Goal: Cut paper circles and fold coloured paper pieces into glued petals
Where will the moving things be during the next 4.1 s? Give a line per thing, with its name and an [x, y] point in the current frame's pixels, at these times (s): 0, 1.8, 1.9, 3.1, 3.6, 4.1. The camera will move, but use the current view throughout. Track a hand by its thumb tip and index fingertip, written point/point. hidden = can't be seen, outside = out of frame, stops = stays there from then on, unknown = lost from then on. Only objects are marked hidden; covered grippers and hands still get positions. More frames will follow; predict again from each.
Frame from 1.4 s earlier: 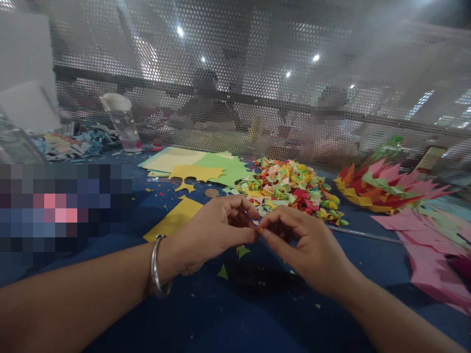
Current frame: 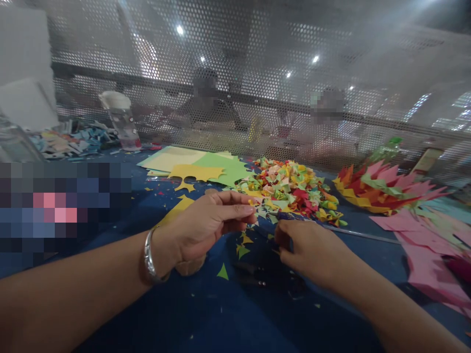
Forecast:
green and yellow folded paper flower: [252, 216] [254, 208] [253, 208] [251, 223] [256, 217] [261, 210]
thin blue stick: hidden hidden hidden [294, 259] [305, 267] [305, 267]
left hand: [256, 210]/[254, 209] [258, 209]/[252, 213] [256, 208]/[251, 209] [252, 231]/[254, 227] [235, 222]/[230, 222] [255, 219]/[252, 221]

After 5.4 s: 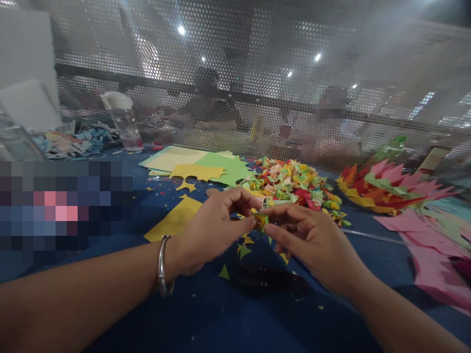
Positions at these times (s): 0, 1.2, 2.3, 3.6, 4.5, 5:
green and yellow folded paper flower: [260, 220] [267, 224] [251, 258] [258, 238] [265, 228] [266, 226]
left hand: [259, 220]/[259, 211] [263, 224]/[261, 210] [244, 259]/[267, 232] [264, 233]/[260, 222] [260, 217]/[255, 216] [259, 221]/[261, 223]
right hand: [265, 227]/[260, 219] [273, 227]/[265, 226] [265, 260]/[243, 248] [270, 247]/[262, 240] [273, 234]/[271, 230] [273, 232]/[272, 229]

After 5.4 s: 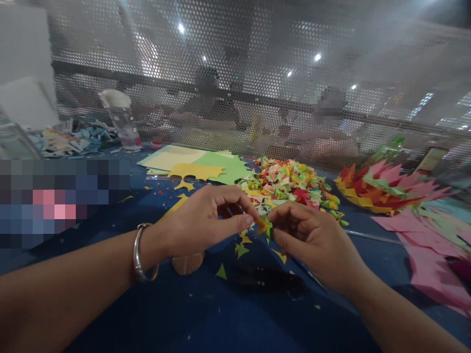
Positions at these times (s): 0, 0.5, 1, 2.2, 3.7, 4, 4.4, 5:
green and yellow folded paper flower: [263, 226] [263, 228] [260, 230] [260, 229] [254, 237] [254, 230] [249, 221] [233, 209]
blue hot glue gun: [301, 237] [301, 237] [301, 237] [301, 237] [301, 237] [309, 230] [316, 224] [327, 213]
left hand: [253, 220]/[257, 222] [261, 237]/[255, 225] [251, 229]/[254, 229] [250, 236]/[254, 236] [244, 242]/[247, 247] [245, 230]/[248, 231] [246, 225]/[240, 220] [231, 213]/[225, 208]
right hand: [270, 232]/[269, 230] [270, 234]/[269, 233] [271, 235]/[267, 234] [269, 233]/[261, 236] [266, 239]/[260, 256] [275, 216]/[269, 224] [312, 232]/[318, 237] [326, 221]/[328, 228]

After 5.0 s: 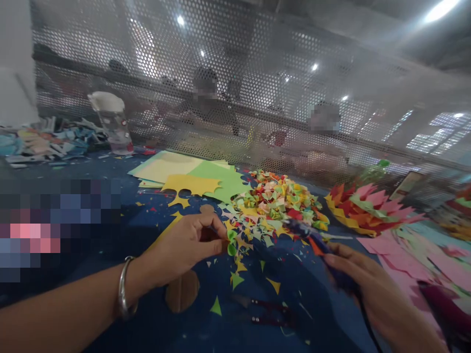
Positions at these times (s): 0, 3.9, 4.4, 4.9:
green and yellow folded paper flower: [232, 242] [240, 263] stops
left hand: [230, 247]/[224, 241] [234, 266]/[234, 260] [235, 268]/[235, 261] [239, 266]/[235, 260]

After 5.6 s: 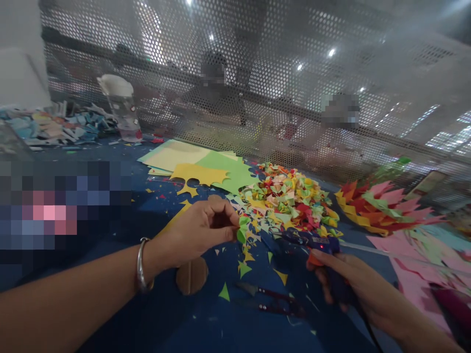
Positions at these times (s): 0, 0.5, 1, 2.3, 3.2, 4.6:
green and yellow folded paper flower: [242, 230] [240, 229] [243, 228] [248, 248] [247, 245] [253, 235]
blue hot glue gun: [320, 249] [311, 246] stops
left hand: [242, 235]/[236, 227] [240, 231]/[236, 224] [240, 232]/[236, 225] [237, 244]/[242, 246] [246, 251]/[242, 243] [244, 239]/[244, 242]
right hand: [310, 249]/[310, 270] [279, 256]/[278, 263] [257, 246]/[251, 247] [264, 252]/[258, 258] [263, 253]/[256, 244] [261, 245]/[257, 241]

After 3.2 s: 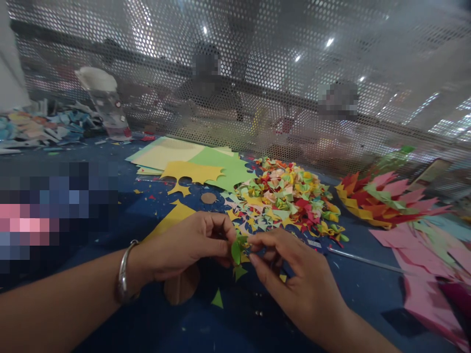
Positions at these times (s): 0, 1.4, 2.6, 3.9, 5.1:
green and yellow folded paper flower: [239, 249] [246, 238] [245, 242] [246, 240] [247, 236]
left hand: [238, 256]/[234, 246] [235, 242]/[236, 245] [230, 243]/[235, 250] [232, 242]/[235, 250] [234, 237]/[234, 242]

